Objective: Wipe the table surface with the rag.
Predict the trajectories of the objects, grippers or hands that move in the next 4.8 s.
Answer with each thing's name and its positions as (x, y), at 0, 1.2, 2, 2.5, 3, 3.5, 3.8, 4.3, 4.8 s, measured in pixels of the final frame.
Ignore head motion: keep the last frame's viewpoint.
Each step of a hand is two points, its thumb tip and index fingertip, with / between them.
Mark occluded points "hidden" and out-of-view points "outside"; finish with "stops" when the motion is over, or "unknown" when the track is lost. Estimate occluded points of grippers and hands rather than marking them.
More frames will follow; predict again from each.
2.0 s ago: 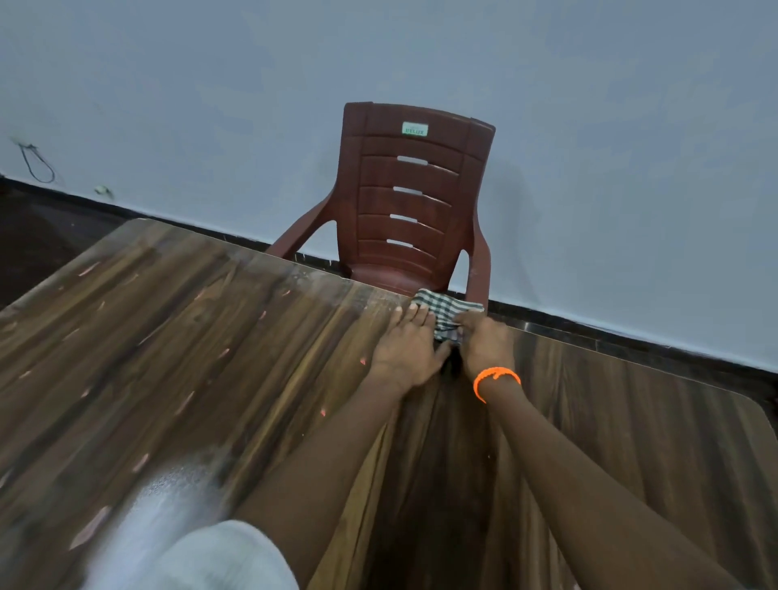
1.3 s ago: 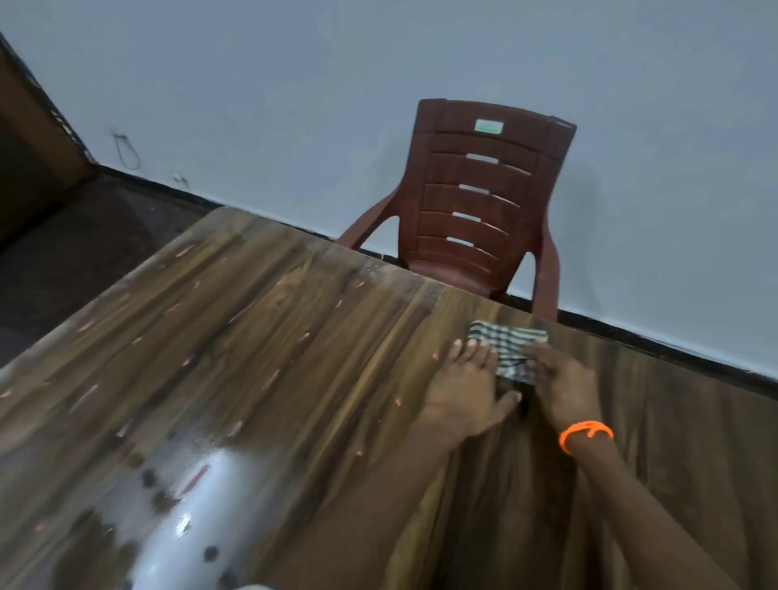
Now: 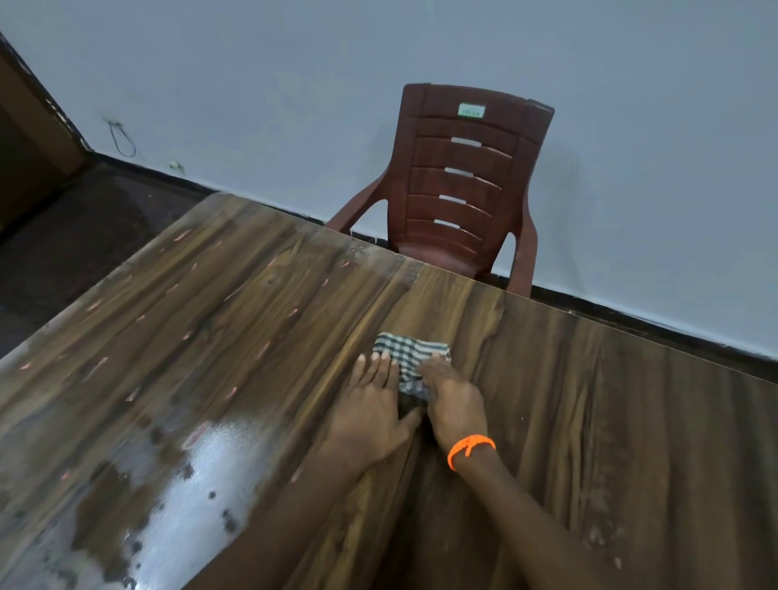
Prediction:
green and white checkered rag: (410, 362) (402, 381) (376, 402) (414, 469) (327, 471) (367, 477) (299, 519) (357, 549) outside
left hand: (421, 405)/(392, 355) (396, 426)/(380, 382) (370, 456)/(353, 405) (408, 550)/(394, 479) (325, 543)/(307, 482) (358, 537)/(342, 482) outside/(278, 525) outside/(330, 554) outside
right hand: (432, 392)/(417, 370) (428, 408)/(410, 391) (399, 429)/(384, 413) (450, 504)/(427, 475) (349, 499)/(333, 481) (398, 513)/(377, 482) (336, 552)/(313, 527) (395, 578)/(377, 542) outside

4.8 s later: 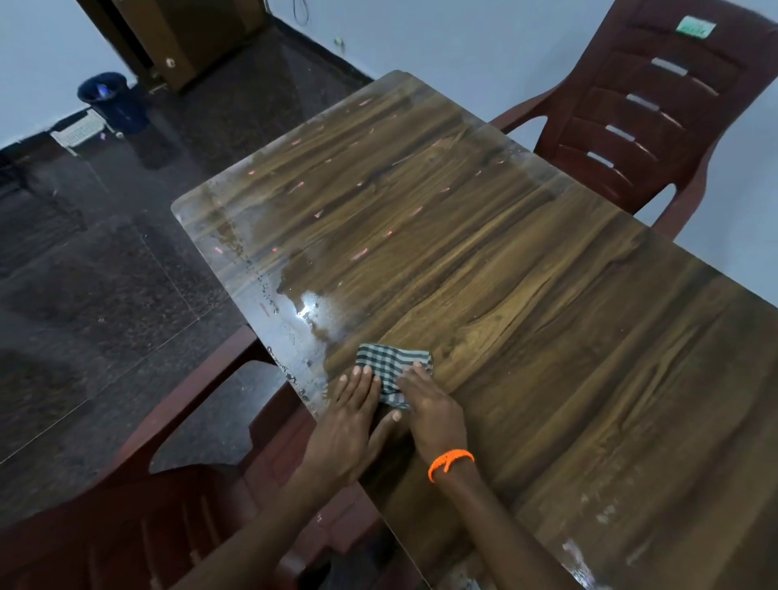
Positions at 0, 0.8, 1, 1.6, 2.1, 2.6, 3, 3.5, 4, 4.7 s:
green and white checkered rag: (393, 371) (358, 387) (375, 429) (339, 402) (356, 372) (327, 392) (329, 354) (310, 372) (292, 331) (327, 304)
left hand: (395, 413)/(375, 373) (366, 426)/(342, 388) (385, 484)/(360, 434) (340, 436)/(321, 400) (345, 395)/(343, 361) (294, 437)/(319, 380) (298, 374)/(324, 340) (242, 390)/(288, 362) (228, 355)/(272, 332) (271, 315)/(311, 301)
right hand: (414, 406)/(398, 384) (380, 417)/(368, 397) (404, 461)/(388, 439) (348, 441)/(345, 440) (365, 406)/(359, 389) (342, 427)/(338, 401) (329, 379)/(331, 367) (311, 420)/(317, 403) (286, 362)/(297, 345) (322, 332)/(330, 311)

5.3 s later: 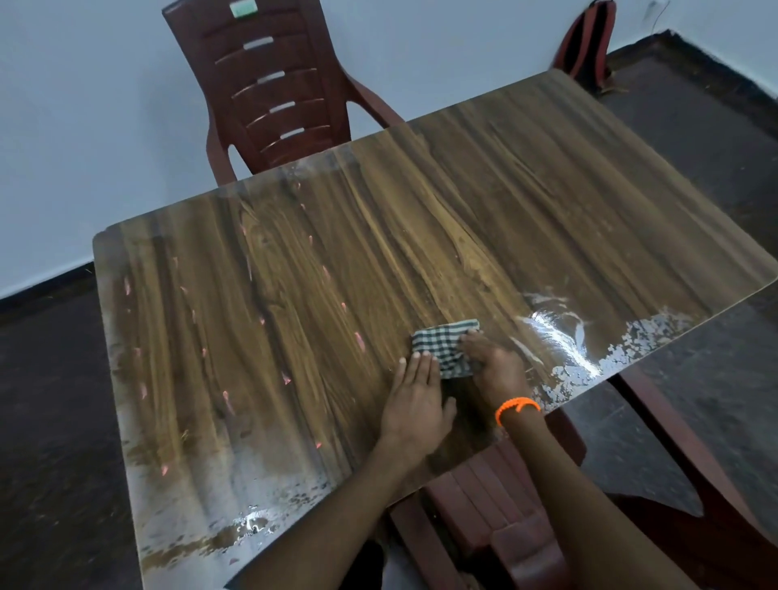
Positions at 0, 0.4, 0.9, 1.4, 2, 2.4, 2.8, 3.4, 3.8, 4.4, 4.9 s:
green and white checkered rag: (446, 348) (423, 388) (405, 320) (427, 341) (384, 330) (403, 281) (364, 312) (354, 251) (381, 262) (339, 252) (342, 209)
left hand: (452, 398)/(428, 361) (434, 457)/(406, 419) (410, 361)/(390, 340) (433, 389)/(419, 350) (387, 388)/(374, 355) (404, 324)/(390, 293) (378, 368)/(358, 332) (360, 290)/(345, 256) (390, 301)/(372, 271) (353, 296)/(331, 264) (350, 234)/(333, 216)
right hand: (474, 363)/(460, 348) (456, 404)/(437, 389) (431, 330)/(417, 319) (460, 365)/(440, 343) (410, 344)/(394, 332) (430, 296)/(414, 281) (394, 326)/(375, 312) (378, 263)/(364, 253) (412, 274)/(394, 261) (367, 265)/(351, 253) (364, 220)/(354, 211)

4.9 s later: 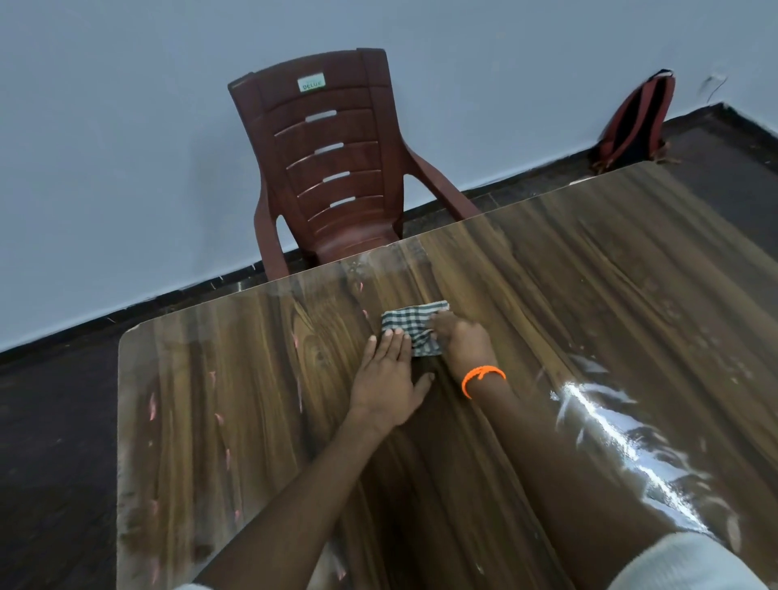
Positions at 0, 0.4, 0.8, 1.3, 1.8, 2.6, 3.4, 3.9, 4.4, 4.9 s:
green and white checkered rag: (416, 327) (420, 353) (407, 310) (421, 326) (382, 315) (376, 300) (385, 248) (378, 285) (338, 269) (355, 271)
left hand: (430, 371)/(402, 333) (447, 398)/(409, 355) (420, 349)/(396, 313) (430, 367)/(410, 329) (397, 350)/(371, 318) (393, 332)/(366, 303) (395, 278)/(372, 250) (391, 312)/(370, 282) (348, 298)/(326, 265) (372, 305)/(344, 270)
right hand: (439, 340)/(428, 328) (450, 371)/(433, 353) (432, 318)/(420, 308) (447, 338)/(433, 326) (409, 325)/(395, 314) (406, 309)/(391, 298) (408, 252)/(396, 247) (406, 298)/(391, 287) (359, 278)/(344, 269) (383, 278)/(366, 271)

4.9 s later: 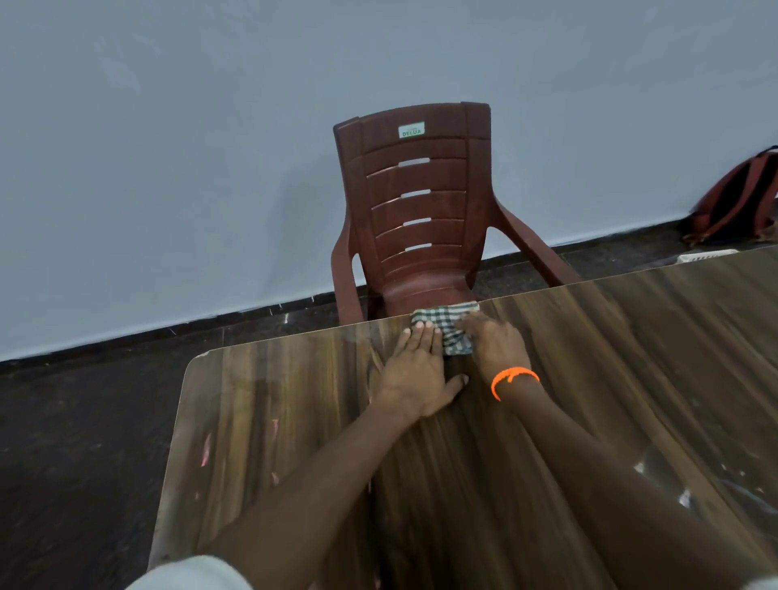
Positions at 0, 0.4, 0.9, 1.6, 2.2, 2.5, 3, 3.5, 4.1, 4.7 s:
green and white checkered rag: (446, 327) (416, 362) (425, 351) (435, 387) (476, 442) (450, 519) (473, 524) outside outside outside
left hand: (464, 371)/(433, 324) (438, 420)/(402, 361) (437, 397)/(407, 347) (451, 445)/(414, 385) (496, 520)/(451, 446) outside/(431, 527) outside/(449, 523) outside outside outside
right hand: (477, 340)/(457, 328) (452, 382)/(426, 365) (454, 367)/(436, 356) (466, 408)/(443, 387) (514, 470)/(488, 443) (489, 552)/(462, 522) (515, 554)/(484, 522) outside outside outside

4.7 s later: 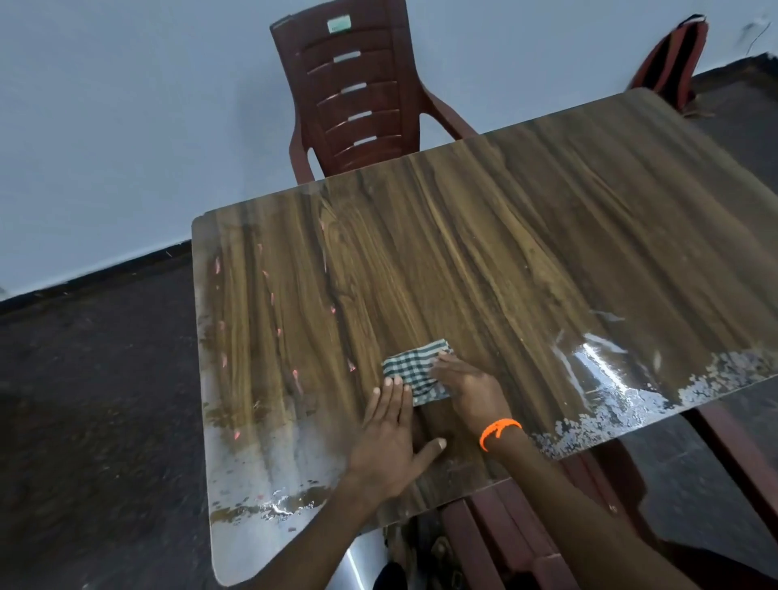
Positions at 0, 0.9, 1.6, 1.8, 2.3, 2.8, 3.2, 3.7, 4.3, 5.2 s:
green and white checkered rag: (418, 371) (452, 385) (479, 428) (461, 433) (463, 462) (430, 497) (389, 467) (404, 430) (410, 419) (369, 364)
left hand: (443, 437)/(404, 385) (469, 435)/(435, 383) (504, 489)/(463, 429) (486, 489)/(443, 434) (492, 527)/(445, 468) (458, 569)/(411, 498) (409, 531)/(370, 472) (416, 485)/(379, 430) (425, 476)/(389, 418) (370, 412)/(348, 370)
right hand: (446, 387)/(431, 374) (485, 401)/(461, 381) (514, 443)/(491, 425) (495, 453)/(472, 434) (504, 482)/(474, 460) (474, 521)/(442, 495) (427, 486)/(398, 469) (438, 449)/(413, 428) (442, 436)/(418, 417) (394, 380)/(378, 364)

